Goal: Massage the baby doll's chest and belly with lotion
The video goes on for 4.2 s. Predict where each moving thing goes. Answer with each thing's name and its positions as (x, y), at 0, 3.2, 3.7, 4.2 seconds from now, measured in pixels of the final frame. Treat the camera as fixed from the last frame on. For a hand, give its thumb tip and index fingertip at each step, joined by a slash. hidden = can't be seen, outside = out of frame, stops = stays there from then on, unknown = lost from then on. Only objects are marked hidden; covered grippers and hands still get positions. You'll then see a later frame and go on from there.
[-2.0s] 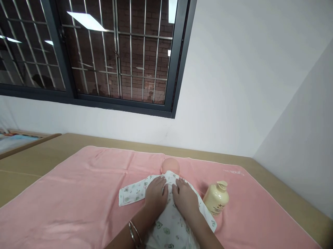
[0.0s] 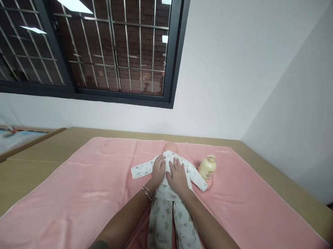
left hand: (164, 161)/(166, 157) (118, 243)/(122, 225) outside/(113, 245) outside

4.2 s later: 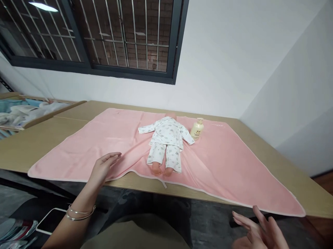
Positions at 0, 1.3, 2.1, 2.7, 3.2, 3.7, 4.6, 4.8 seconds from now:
left hand: (119, 155)/(121, 154) (175, 118)/(178, 119) (181, 116)/(186, 118) (191, 119)/(198, 121) (180, 116)/(186, 118) unknown
right hand: (252, 223)/(266, 211) (184, 138)/(182, 131) (196, 127)/(193, 121) (197, 125)/(198, 117) (170, 125)/(174, 114) (166, 122)/(167, 113) (170, 130)/(174, 125) (170, 132)/(174, 126)

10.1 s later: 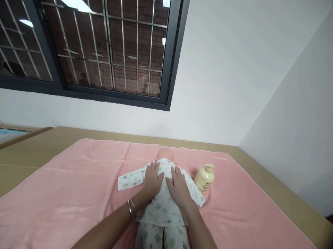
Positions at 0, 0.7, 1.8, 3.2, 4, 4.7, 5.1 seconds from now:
left hand: (161, 172)/(160, 163) (161, 171)/(160, 163) (162, 172)/(162, 163) (162, 172)/(162, 165) (162, 173)/(164, 170) (161, 172)/(163, 166) (161, 171)/(160, 163)

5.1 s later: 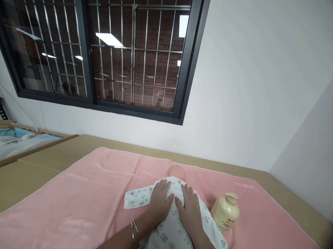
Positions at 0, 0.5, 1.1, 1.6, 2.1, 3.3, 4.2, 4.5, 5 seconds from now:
left hand: (170, 193)/(170, 182) (170, 193)/(170, 183) (171, 193)/(174, 185) (171, 194)/(170, 183) (172, 195)/(171, 185) (171, 195)/(172, 183) (169, 194)/(167, 182) (170, 197)/(174, 190) (172, 196)/(174, 189)

